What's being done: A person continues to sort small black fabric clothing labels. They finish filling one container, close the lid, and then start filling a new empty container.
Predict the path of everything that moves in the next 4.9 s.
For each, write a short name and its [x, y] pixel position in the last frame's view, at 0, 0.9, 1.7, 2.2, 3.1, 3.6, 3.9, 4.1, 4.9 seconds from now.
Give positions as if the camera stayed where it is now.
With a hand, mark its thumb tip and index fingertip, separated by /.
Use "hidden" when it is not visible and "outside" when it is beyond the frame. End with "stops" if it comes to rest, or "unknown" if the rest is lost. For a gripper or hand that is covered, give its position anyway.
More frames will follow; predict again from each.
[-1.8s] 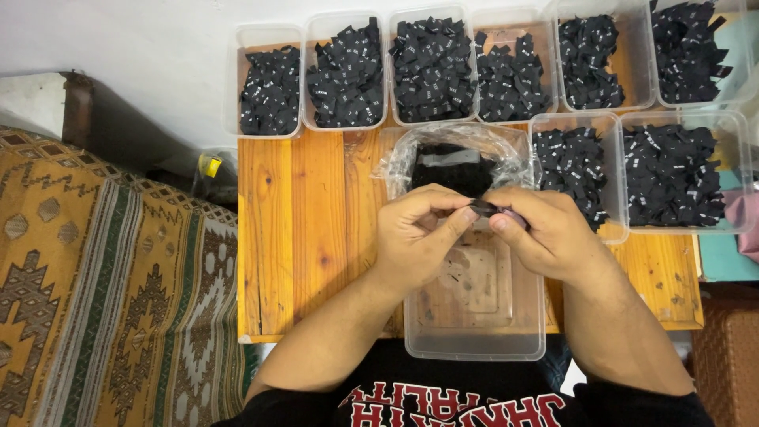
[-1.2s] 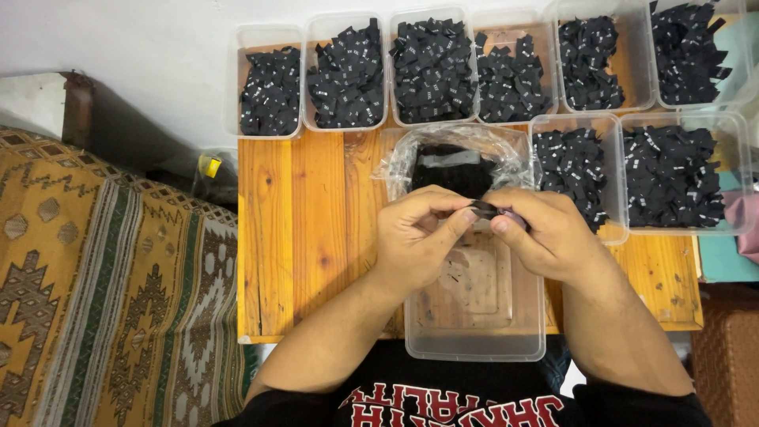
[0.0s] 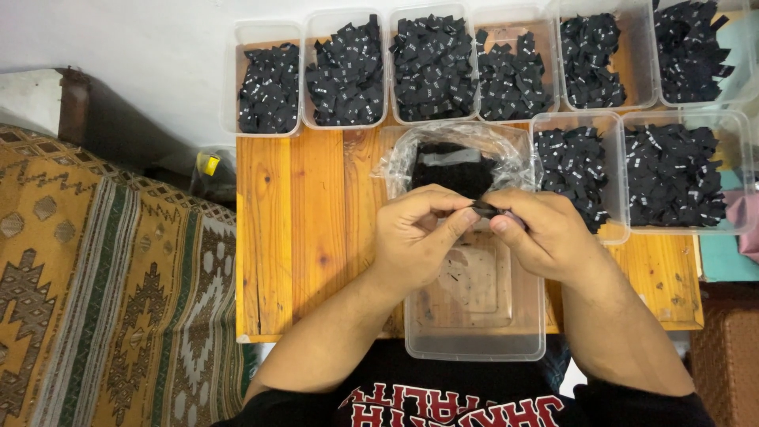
empty clear plastic container: [474, 291] [474, 291] [474, 291] [474, 291] [474, 291] [474, 291] [484, 280] [485, 275] [492, 250]
pink-handled thread snips: [512, 217] [514, 217] [512, 220] [513, 218] [535, 209] [657, 162] [641, 176] [619, 221] hidden
small black fabric label: [478, 209] [478, 207] [477, 211] [478, 208] [483, 201] [620, 154] hidden hidden hidden
left hand: [476, 209]/[475, 205] [476, 209]/[476, 206] [478, 212]/[477, 210] [475, 209]/[476, 209] [478, 208]/[486, 180] [468, 191]/[451, 203] [448, 222]/[439, 205] [443, 233]/[435, 211] [411, 198]/[418, 195]
right hand: [489, 211]/[474, 209] [489, 211]/[474, 208] [490, 213]/[474, 206] [492, 208]/[477, 205] [492, 199]/[495, 191] [615, 163]/[623, 173] [607, 175]/[613, 166] [591, 222]/[595, 211] [582, 297]/[576, 230]

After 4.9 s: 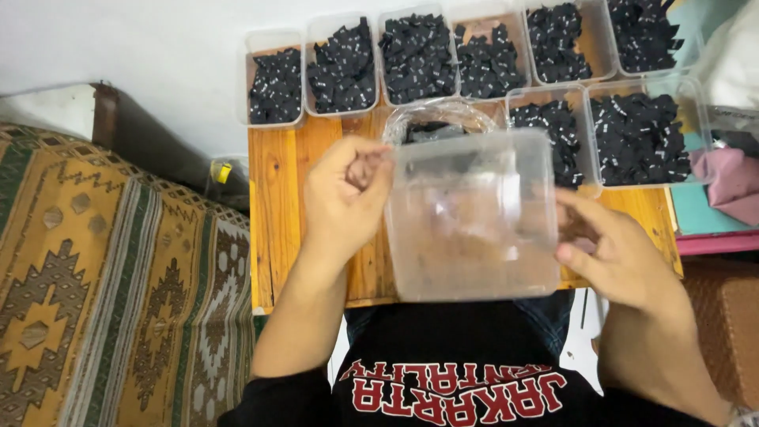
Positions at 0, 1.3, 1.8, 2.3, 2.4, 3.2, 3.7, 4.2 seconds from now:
empty clear plastic container: [471, 216] [474, 92] [449, 122] [449, 135] [447, 128] [447, 155] [442, 169] [435, 167]
left hand: [389, 162]/[394, 158] [398, 132]/[380, 88] [354, 132]/[373, 105] [384, 144]/[376, 118] [373, 140]/[367, 107] [457, 224]/[356, 94] [464, 234]/[365, 123] [452, 234]/[372, 132]
right hand: [550, 248]/[543, 191] [518, 145]/[554, 68] [499, 172]/[536, 96] [502, 168]/[532, 99] [500, 173]/[535, 97] [497, 200]/[517, 127] [487, 230]/[507, 158] [491, 224]/[443, 151]

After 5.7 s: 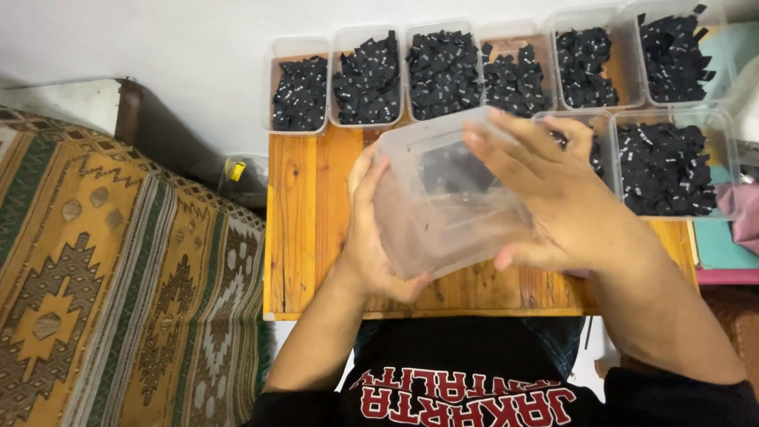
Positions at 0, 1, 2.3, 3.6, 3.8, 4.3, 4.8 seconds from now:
empty clear plastic container: [453, 193] [353, 198] [355, 202] [313, 216] [315, 234] [357, 238] [388, 240]
left hand: [432, 280]/[381, 161] [386, 261]/[312, 224] [378, 272]/[289, 222] [300, 295]/[238, 222] [289, 300]/[247, 221] [280, 269]/[337, 247] [323, 262]/[337, 245]
right hand: [506, 264]/[472, 142] [396, 292]/[416, 248] [305, 265]/[288, 184] [408, 249]/[383, 157] [398, 285]/[372, 203] [397, 192]/[382, 151] [375, 258]/[346, 228]

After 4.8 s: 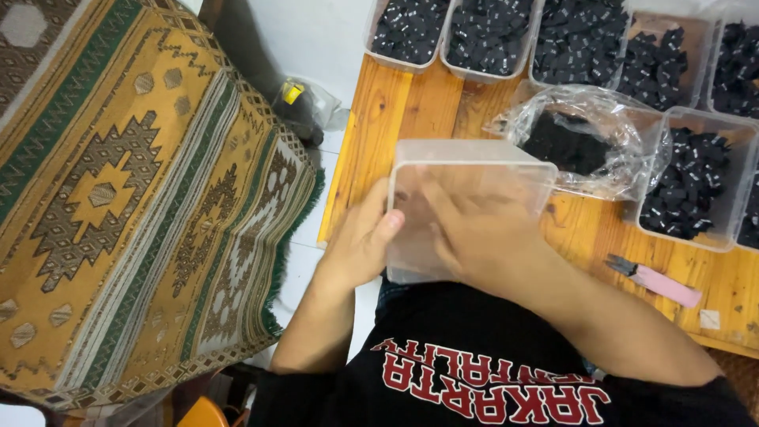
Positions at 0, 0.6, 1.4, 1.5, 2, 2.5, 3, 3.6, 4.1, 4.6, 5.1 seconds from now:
empty clear plastic container: [466, 210] [466, 225] [473, 209] [471, 202] [471, 197] [462, 206] [475, 208] [469, 196] [468, 195] [447, 171] [449, 181]
left hand: [398, 215]/[403, 201] [399, 214]/[415, 198] [414, 231]/[426, 201] [418, 229]/[417, 200] [412, 227]/[408, 195] [397, 220]/[404, 195] [404, 223]/[413, 200] [394, 208]/[407, 191] [401, 202]/[406, 187] [391, 232]/[382, 149] [419, 263]/[401, 180]
right hand: [443, 225]/[427, 186] [437, 271]/[406, 254] [412, 243]/[395, 192] [418, 252]/[396, 190] [417, 242]/[424, 244] [423, 242]/[414, 225] [421, 226]/[418, 165] [433, 221]/[410, 191] [426, 228]/[416, 225] [449, 270]/[468, 201] [398, 270]/[408, 207]

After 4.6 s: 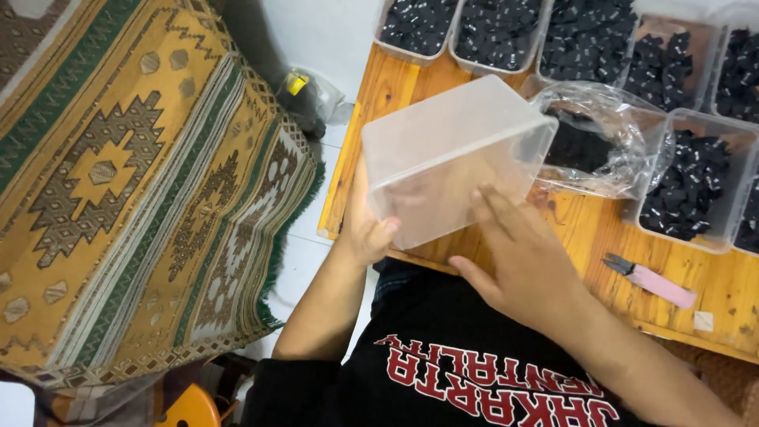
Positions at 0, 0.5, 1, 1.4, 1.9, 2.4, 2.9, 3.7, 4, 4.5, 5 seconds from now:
empty clear plastic container: [457, 160] [457, 171] [495, 170] [507, 186] [508, 191] [467, 172] [495, 154] [485, 166] [478, 169] [473, 175] [472, 160]
left hand: [398, 219]/[391, 136] [423, 253]/[409, 169] [470, 268]/[420, 172] [475, 268]/[437, 177] [472, 268]/[436, 184] [360, 176]/[409, 163] [421, 168]/[431, 139] [409, 170]/[427, 150] [401, 170]/[420, 152] [397, 168]/[411, 150] [461, 220]/[414, 91]
right hand: [452, 262]/[474, 193] [402, 260]/[414, 198] [549, 245]/[431, 191] [590, 233]/[463, 184] [474, 275]/[459, 196] [411, 273]/[392, 237] [461, 248]/[442, 189] [506, 221]/[472, 170] [488, 231]/[465, 180] [463, 250]/[446, 204] [454, 263]/[427, 194]

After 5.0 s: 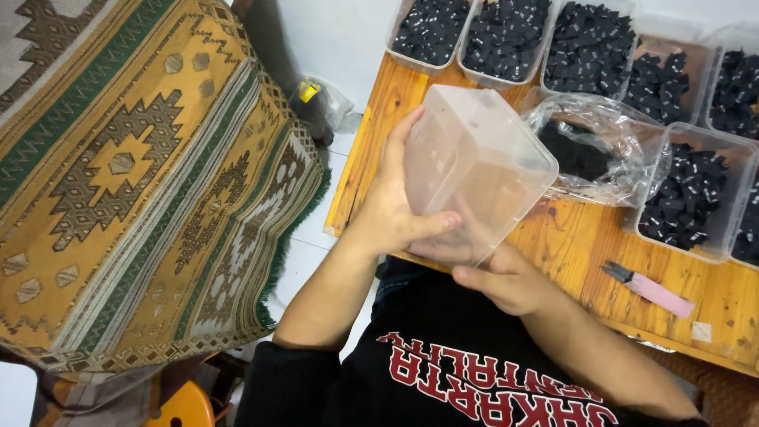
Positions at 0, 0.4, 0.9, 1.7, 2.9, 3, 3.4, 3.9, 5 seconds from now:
empty clear plastic container: [477, 174] [481, 188] [467, 208] [370, 185] [516, 229] [542, 223] [585, 217] [600, 246] [558, 229]
pink cloth: hidden hidden hidden hidden outside outside outside outside [645, 288]
left hand: [464, 231]/[424, 107] [454, 264]/[436, 126] [437, 290]/[432, 159] [350, 171]/[373, 121] [524, 207]/[562, 231] [585, 200]/[598, 173] [610, 205]/[642, 175] [578, 220]/[643, 203] [512, 172]/[651, 240]
right hand: [457, 273]/[433, 206] [579, 226]/[471, 186] [599, 219]/[475, 191] [563, 234]/[517, 182] outside outside outside outside [643, 287]/[646, 274]

